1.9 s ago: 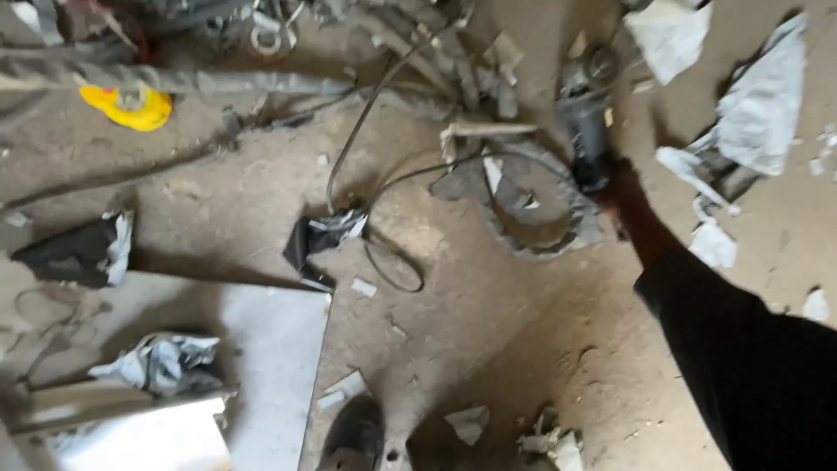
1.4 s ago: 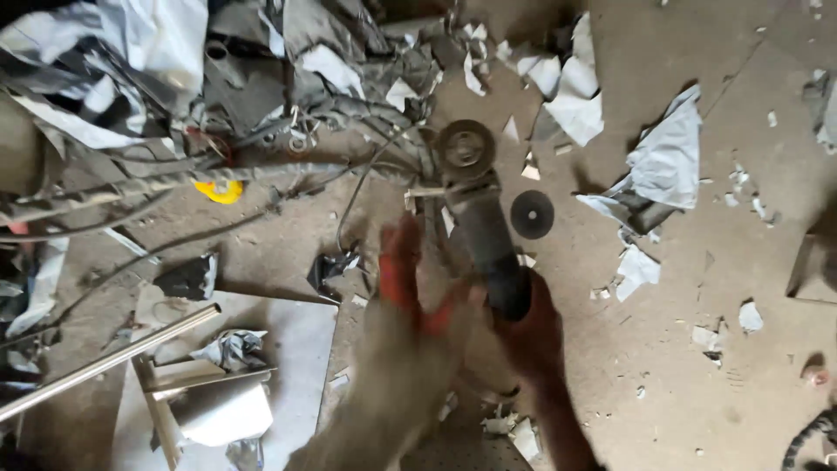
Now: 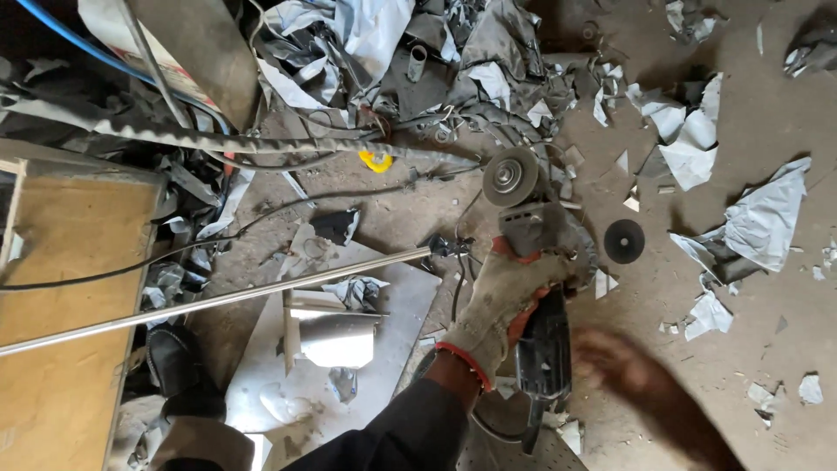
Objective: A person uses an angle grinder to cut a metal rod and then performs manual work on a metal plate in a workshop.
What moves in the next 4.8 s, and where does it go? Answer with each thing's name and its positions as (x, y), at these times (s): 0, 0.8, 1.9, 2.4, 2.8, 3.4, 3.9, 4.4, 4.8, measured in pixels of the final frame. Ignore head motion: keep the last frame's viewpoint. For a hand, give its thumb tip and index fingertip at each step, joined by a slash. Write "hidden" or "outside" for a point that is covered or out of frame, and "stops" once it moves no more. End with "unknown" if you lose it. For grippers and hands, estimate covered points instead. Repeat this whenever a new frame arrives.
grey angle grinder: (536, 281) (504, 340) (436, 336) (434, 333) (429, 337) (426, 329) (420, 324) (413, 322) (413, 321)
long shiny metal rod: (216, 301) (216, 301) (236, 319) (241, 320) (242, 319) (247, 320) (244, 322) (240, 326) (237, 326)
left hand: (569, 258)/(545, 237) (376, 341)/(387, 299) (321, 282)/(318, 283) (324, 281)/(320, 281) (314, 280)/(317, 280) stops
right hand: (582, 381)/(566, 333) (482, 304)/(488, 295) (403, 316)/(448, 279) (405, 315)/(448, 278) (402, 321)/(445, 285) (391, 311)/(437, 280) (386, 307)/(431, 277) (375, 304)/(420, 274) (376, 303)/(420, 274)

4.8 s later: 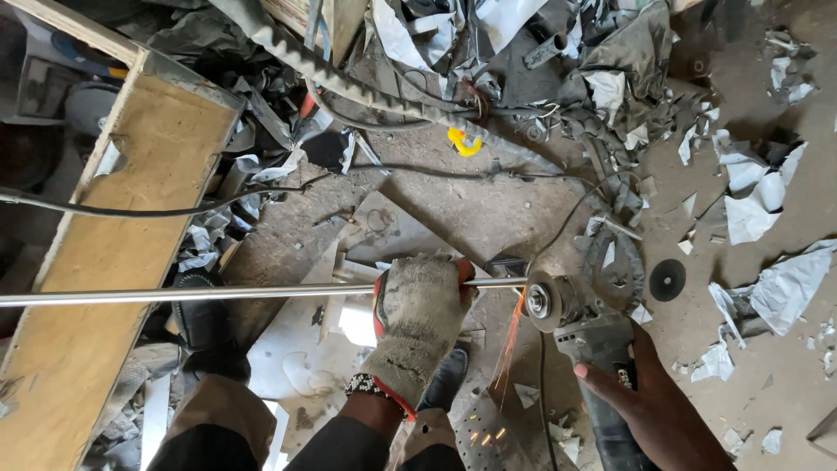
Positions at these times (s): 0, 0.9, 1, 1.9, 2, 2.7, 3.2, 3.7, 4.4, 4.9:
grey angle grinder: (604, 372) (602, 373) (603, 373) (601, 375) (601, 377) (596, 376) (592, 386) (600, 385) (597, 381) (585, 379)

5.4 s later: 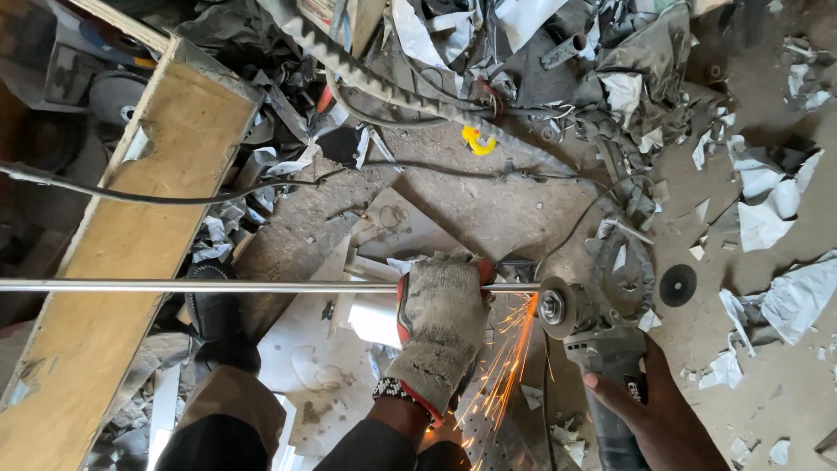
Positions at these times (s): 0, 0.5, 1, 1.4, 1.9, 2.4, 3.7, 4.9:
grey angle grinder: (612, 375) (601, 392) (612, 385) (611, 379) (607, 376) (601, 375) (668, 382) hidden
long shiny metal rod: (288, 287) (289, 286) (291, 285) (287, 283) (284, 287) (276, 289) (356, 303) (34, 342)
left hand: (465, 298)/(481, 288) (466, 302)/(485, 289) (467, 298)/(488, 286) (465, 298)/(487, 285) (459, 303)/(482, 287) (455, 308)/(481, 291) (523, 303)/(518, 301) (316, 299)/(331, 275)
right hand: (609, 335)/(610, 321) (611, 348)/(611, 335) (618, 340)/(616, 329) (617, 338)/(614, 326) (613, 336)/(610, 326) (614, 333)/(607, 324) (673, 361)/(663, 359) unknown

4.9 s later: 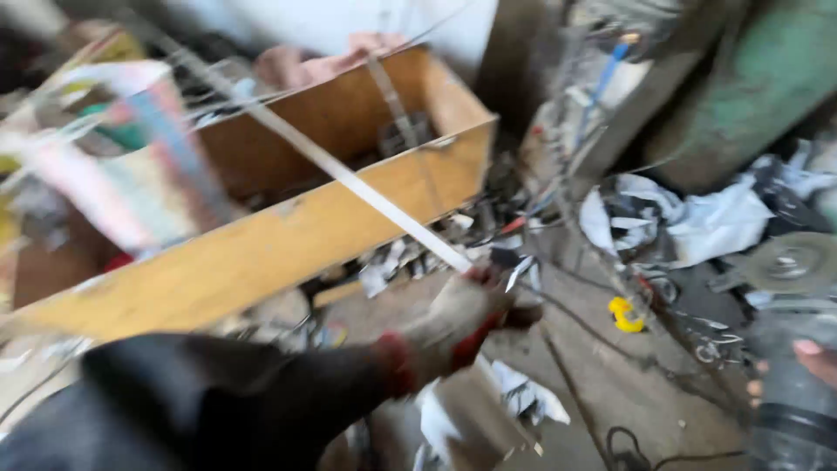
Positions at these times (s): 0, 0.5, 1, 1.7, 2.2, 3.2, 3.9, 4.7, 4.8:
long shiny metal rod: (337, 170) (390, 191) (335, 84) (309, 86) stops
short metal rod piece: hidden hidden hidden (540, 368) (662, 368) (564, 348) (611, 354) (616, 365) (618, 365)
left hand: (461, 281)/(477, 280) (487, 212)/(479, 201) (407, 79)/(404, 78) (567, 374)/(548, 338) (592, 424)/(605, 323) (508, 302)/(605, 302) (574, 357)/(567, 359) (559, 366)/(568, 366) (547, 367)/(571, 367)

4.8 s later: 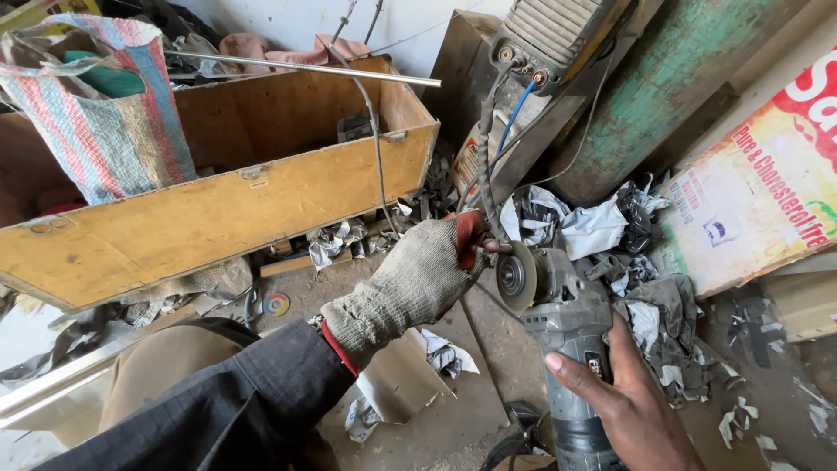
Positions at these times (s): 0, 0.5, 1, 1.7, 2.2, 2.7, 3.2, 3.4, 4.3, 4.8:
grey angle grinder: hidden hidden (582, 365) hidden hidden hidden (599, 363) (594, 365) (605, 335) (569, 331)
short metal rod piece: (498, 247) (498, 248) (493, 237) (503, 246) (501, 246) (504, 243) (508, 255) (498, 252) (488, 252) (459, 265)
left hand: (459, 253)/(472, 251) (459, 252)/(480, 248) (487, 239)/(455, 244) (480, 232)/(474, 238) (472, 237)/(475, 235) (494, 233)/(502, 244) (495, 231)/(485, 255) (468, 231)/(481, 240) (480, 265)/(493, 252) (457, 278)/(460, 262)

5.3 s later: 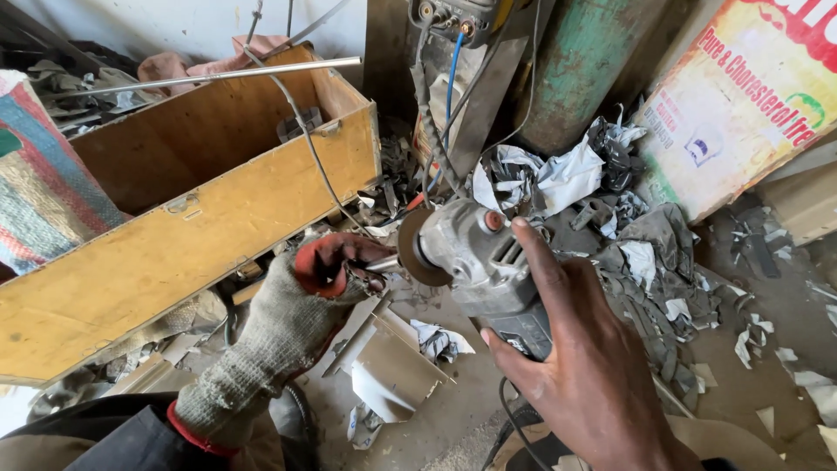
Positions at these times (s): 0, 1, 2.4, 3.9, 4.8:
grey angle grinder: (513, 314) (501, 329) (505, 337) (499, 340) (507, 336)
short metal rod piece: (382, 264) (365, 268) (362, 259) stops
left hand: (334, 272)/(365, 250) (370, 281)/(383, 269) (355, 280)/(374, 253) (355, 263)/(371, 241) (363, 258)/(378, 244)
right hand: (487, 338)/(525, 213) (487, 358)/(492, 244) (492, 366)/(488, 248) (487, 370)/(484, 247) (491, 366)/(496, 243)

